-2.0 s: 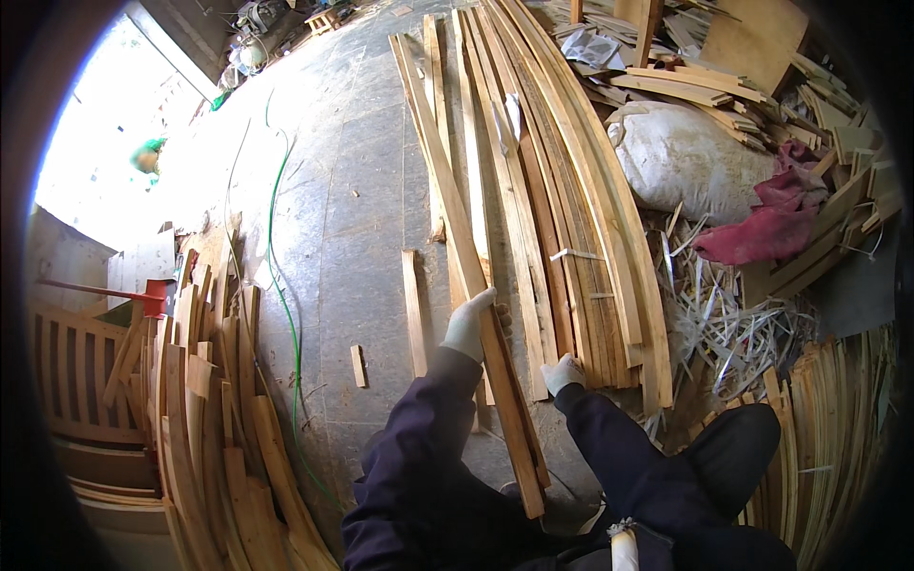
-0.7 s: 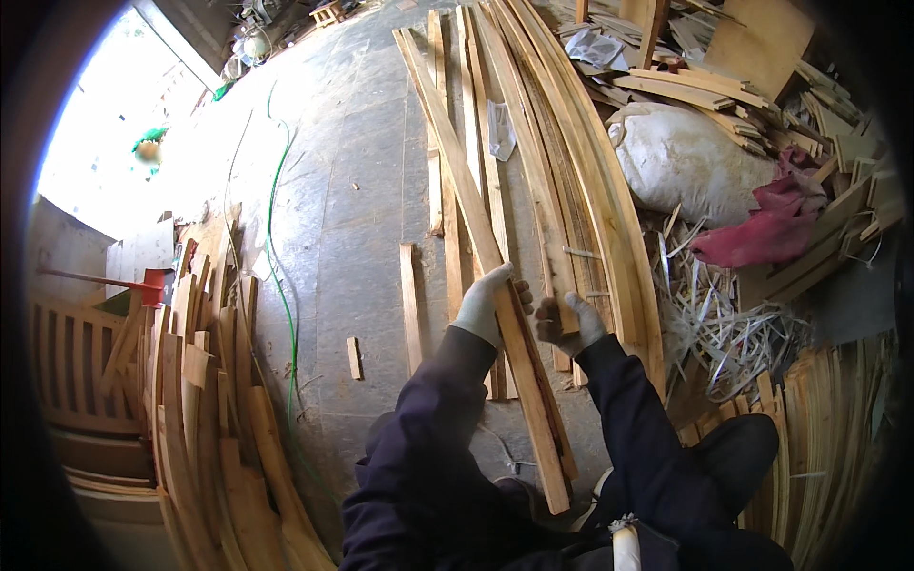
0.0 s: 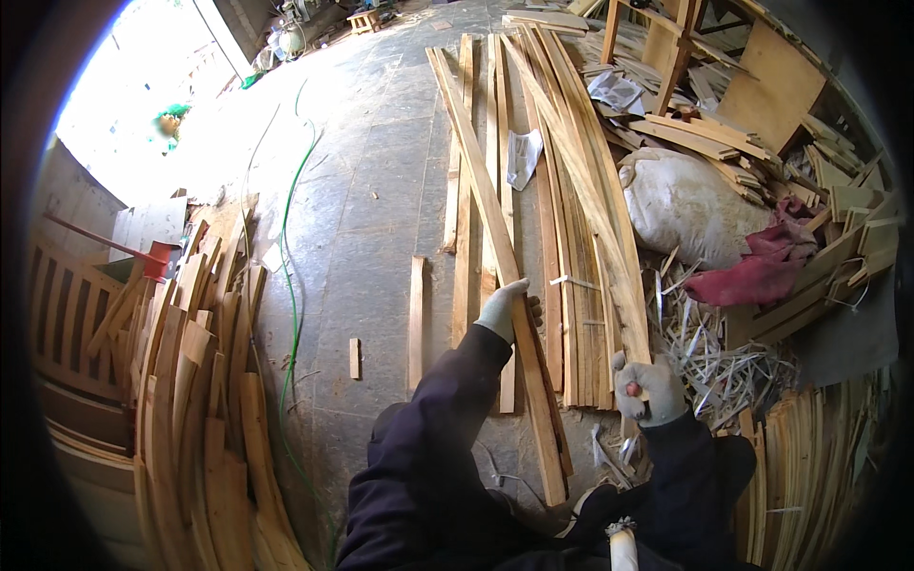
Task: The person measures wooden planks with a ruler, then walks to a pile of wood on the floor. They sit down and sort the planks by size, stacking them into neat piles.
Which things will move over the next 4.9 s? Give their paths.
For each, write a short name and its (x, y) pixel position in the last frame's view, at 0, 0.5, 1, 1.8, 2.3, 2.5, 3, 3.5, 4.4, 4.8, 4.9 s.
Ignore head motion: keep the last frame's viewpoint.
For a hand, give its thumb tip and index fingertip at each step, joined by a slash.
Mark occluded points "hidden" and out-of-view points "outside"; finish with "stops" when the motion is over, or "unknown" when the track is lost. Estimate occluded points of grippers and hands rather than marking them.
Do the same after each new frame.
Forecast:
long pale wooden plank: (590, 197) (581, 195) (547, 212) (534, 228) (527, 229) stops
left hand: (527, 283)/(522, 293) (517, 271)/(522, 284) (514, 269)/(520, 282) (510, 273)/(516, 285) (511, 274)/(521, 288) (514, 277)/(521, 287) stops
right hand: (628, 367)/(618, 365) (619, 401)/(613, 391) (595, 404)/(594, 399) (568, 417)/(571, 415) (560, 420)/(562, 418) (558, 421)/(560, 419) (552, 421)/(554, 421) (549, 423)/(552, 420) (546, 424)/(551, 428) stops

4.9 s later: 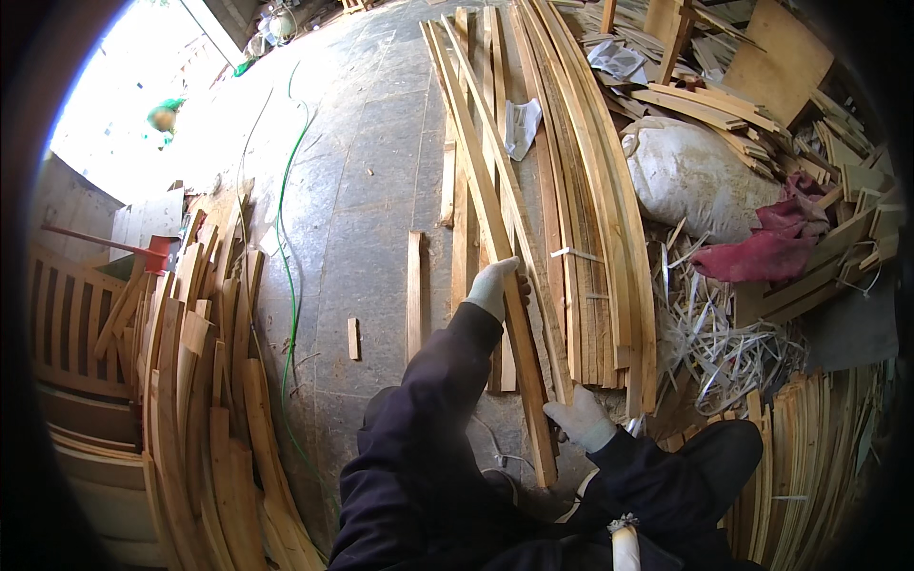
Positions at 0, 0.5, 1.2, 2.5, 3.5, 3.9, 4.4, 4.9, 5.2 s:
right hand: (547, 407)/(555, 411) (545, 406)/(552, 408) (545, 405)/(553, 408) (545, 406)/(548, 408) (538, 409)/(543, 404) (541, 404)/(552, 406) (543, 402)/(550, 413) (562, 378)/(547, 386) (568, 376)/(563, 383)

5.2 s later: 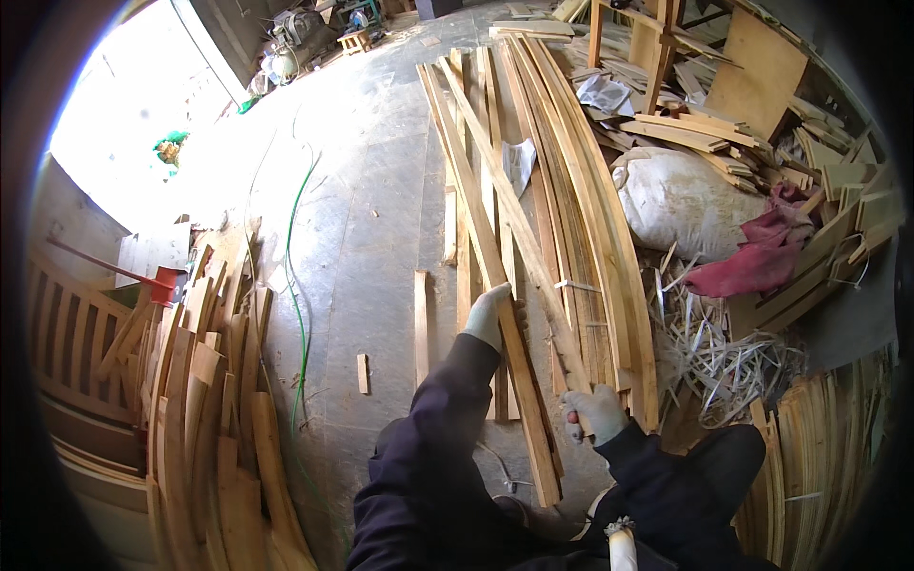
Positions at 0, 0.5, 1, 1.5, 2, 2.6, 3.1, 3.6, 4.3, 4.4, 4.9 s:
bunch of long wooden planks: (481, 236) (486, 235) (512, 243) (543, 229) (588, 229) (703, 509) hidden hidden hidden hidden hidden
long pale wooden plank: (520, 228) (562, 205) (527, 211) (527, 211) (527, 211) hidden hidden hidden hidden hidden hidden
left hand: (507, 286)/(513, 294) (511, 287)/(515, 296) (535, 295)/(542, 304) (577, 305)/(590, 321) (571, 328)/(586, 345) (524, 359)/(569, 403) unknown
right hand: (571, 395)/(566, 403) (600, 379)/(598, 390) (574, 398)/(567, 397) (605, 422)/(590, 420) outside/(762, 553) unknown

